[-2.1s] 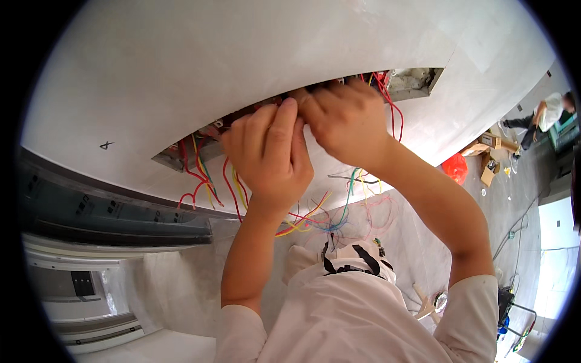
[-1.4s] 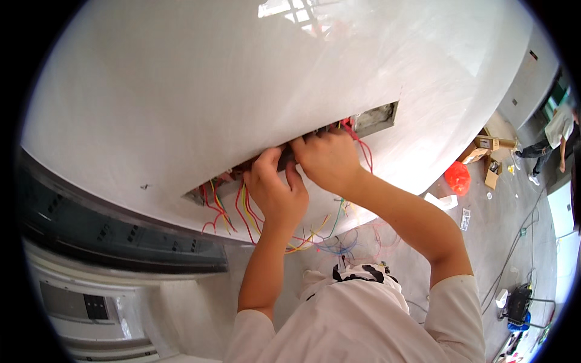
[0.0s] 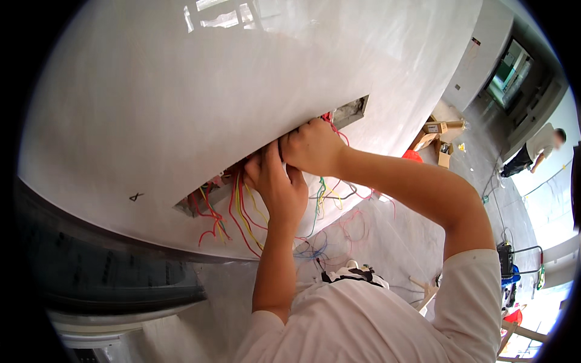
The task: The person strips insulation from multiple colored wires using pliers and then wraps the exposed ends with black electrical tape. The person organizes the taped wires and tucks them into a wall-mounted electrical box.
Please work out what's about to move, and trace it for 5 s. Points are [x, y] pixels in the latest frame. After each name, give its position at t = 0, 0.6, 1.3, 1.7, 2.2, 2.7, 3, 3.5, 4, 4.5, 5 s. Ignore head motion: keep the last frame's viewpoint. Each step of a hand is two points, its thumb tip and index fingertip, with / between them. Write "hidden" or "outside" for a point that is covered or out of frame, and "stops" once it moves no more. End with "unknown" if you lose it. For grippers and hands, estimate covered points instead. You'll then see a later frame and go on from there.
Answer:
left hand: [292, 162]/[274, 134] [271, 165]/[266, 134] [285, 167]/[267, 140] [279, 184]/[273, 155] [291, 169]/[278, 149] [292, 192]/[271, 160] [308, 184]/[282, 147] [304, 205]/[280, 161] [278, 231]/[272, 198] [271, 194]/[263, 167] [284, 188]/[278, 156]
right hand: [293, 150]/[297, 145] [283, 156]/[287, 154] [283, 170]/[285, 166] [293, 162]/[293, 160] [310, 153]/[295, 134] [306, 160]/[292, 142] [304, 167]/[302, 159] [284, 153]/[295, 157] [288, 150]/[290, 149] [271, 159]/[276, 156] [325, 199]/[324, 185]

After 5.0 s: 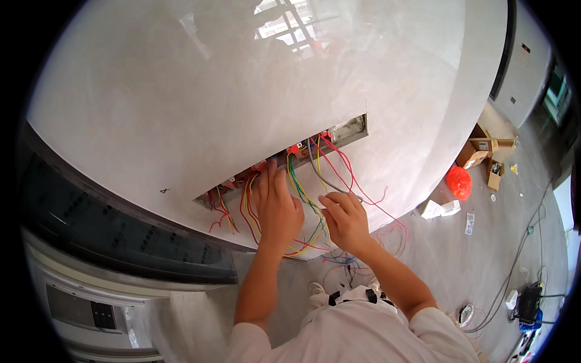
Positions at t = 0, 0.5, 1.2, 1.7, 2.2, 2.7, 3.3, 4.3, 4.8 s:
gray cable: [322, 180] hidden hidden [363, 185] [375, 152] [314, 156] stops
bunch of red wires: [345, 172] [345, 172] [345, 172] [355, 156] [352, 171] [352, 171] [340, 162] [350, 176] [309, 198]
green and yellow wire bundle: [301, 192] [301, 192] [298, 178] [282, 174] [286, 177] [281, 172] [289, 200] [305, 196] [305, 196]
left hand: [289, 196]/[281, 169] [290, 188]/[285, 156] [308, 174]/[291, 157] [277, 169]/[278, 154] [280, 177]/[276, 166] [281, 178]/[279, 166] [302, 242]/[303, 233] [293, 241]/[282, 230] [319, 178]/[327, 181]
right hand: [324, 211]/[321, 198] [327, 189]/[315, 154] [324, 178]/[324, 147] [367, 152]/[366, 144] [380, 163]/[379, 150] [315, 196]/[318, 166] [346, 178]/[355, 159] [354, 205]/[347, 197] [317, 276]/[308, 236]

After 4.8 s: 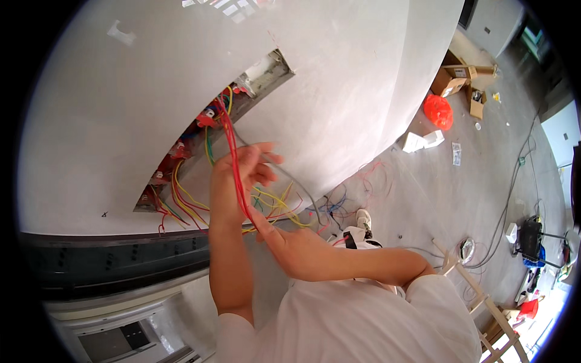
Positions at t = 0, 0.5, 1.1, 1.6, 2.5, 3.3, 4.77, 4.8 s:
gray cable: [281, 171] [217, 180] [195, 182] [197, 180] [238, 167] [199, 180] [231, 161] [231, 162]
bunch of red wires: [237, 172] [212, 159] [192, 165] [195, 157] [201, 162] [266, 193] stops
left hand: [246, 143]/[264, 142] [224, 166]/[214, 147] [190, 161]/[198, 153] [192, 164]/[206, 149] [219, 157]/[208, 166] [274, 232]/[279, 198] [206, 132]/[206, 127] [205, 133]/[205, 128]
right hand: [280, 252]/[257, 211] [281, 201]/[280, 189] [225, 127]/[240, 110] [228, 119]/[230, 105] [257, 207]/[247, 175] [329, 179]/[324, 172] [238, 118]/[252, 121] [236, 118]/[252, 121]

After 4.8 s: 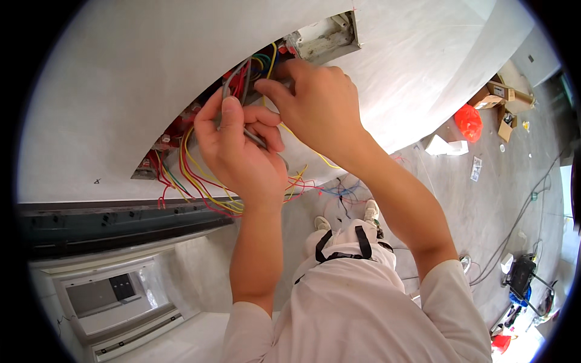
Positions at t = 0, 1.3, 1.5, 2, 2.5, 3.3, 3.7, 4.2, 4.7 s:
gray cable: [254, 138] [267, 121] [283, 136] [286, 145] [289, 133] [302, 130] [304, 121] [315, 124] [317, 127]
left hand: [228, 100]/[228, 92] [238, 77]/[251, 68] [239, 71]/[251, 67] [247, 71]/[248, 68] [245, 79]/[244, 73] [256, 70]/[258, 68] [261, 69]/[261, 68] [274, 61]/[271, 51] [270, 65]/[266, 50]
right hand: [270, 86]/[289, 92] [309, 57]/[307, 55] [306, 40]/[298, 53] [297, 40]/[282, 51] [302, 47]/[283, 43] [305, 38]/[293, 41] [306, 37]/[293, 33] [309, 28]/[300, 32] [309, 40]/[302, 46]

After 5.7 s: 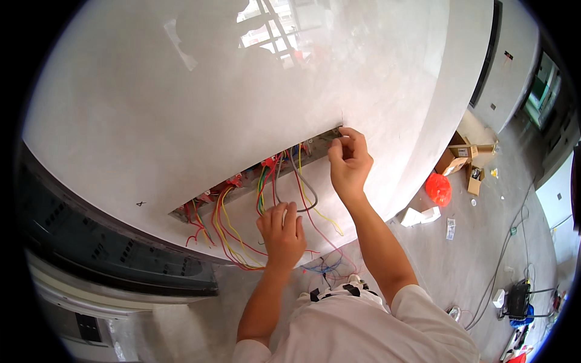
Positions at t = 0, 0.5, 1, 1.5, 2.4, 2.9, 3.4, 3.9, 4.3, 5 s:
gray cable: [306, 184] [366, 134] [390, 141] [397, 144] [343, 208] [372, 198] [364, 210] [371, 211] [346, 196] [347, 180]
left hand: [302, 221]/[297, 205] [290, 203]/[287, 184] [288, 187]/[276, 172] [260, 179]/[254, 171] [287, 159]/[287, 149] [287, 163]/[290, 150] [285, 167]/[291, 151] [289, 170]/[293, 148] [292, 168]/[289, 142] [333, 210]/[329, 194]
right hand: [335, 141]/[339, 135] [396, 137]/[394, 134] [451, 151]/[450, 146] [462, 155]/[462, 152] [322, 153]/[313, 141] [336, 154]/[318, 138] [344, 153]/[344, 148] [351, 153]/[336, 129] [342, 156]/[325, 136] [344, 158]/[343, 144]

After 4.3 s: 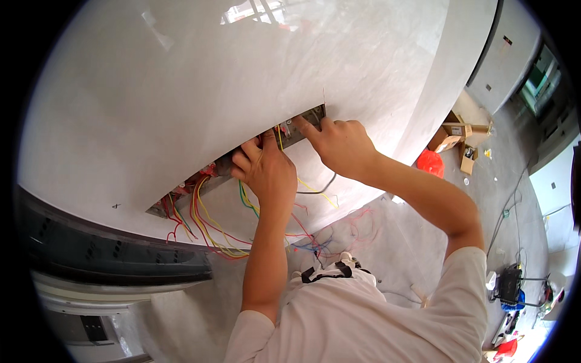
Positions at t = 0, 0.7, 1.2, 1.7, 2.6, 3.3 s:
gray cable: [331, 180] [332, 163] [299, 177] [316, 138] [307, 142] [291, 124]
left hand: [272, 151]/[268, 123] [318, 194]/[313, 177] [316, 210]/[319, 203] [320, 155]/[316, 154] [306, 153]/[306, 148] [307, 146]/[310, 138]
right hand: [326, 137]/[307, 115] [328, 139]/[327, 124] [314, 139]/[309, 120] [327, 132]/[316, 126] [316, 124]/[316, 114] [313, 147]/[307, 122]

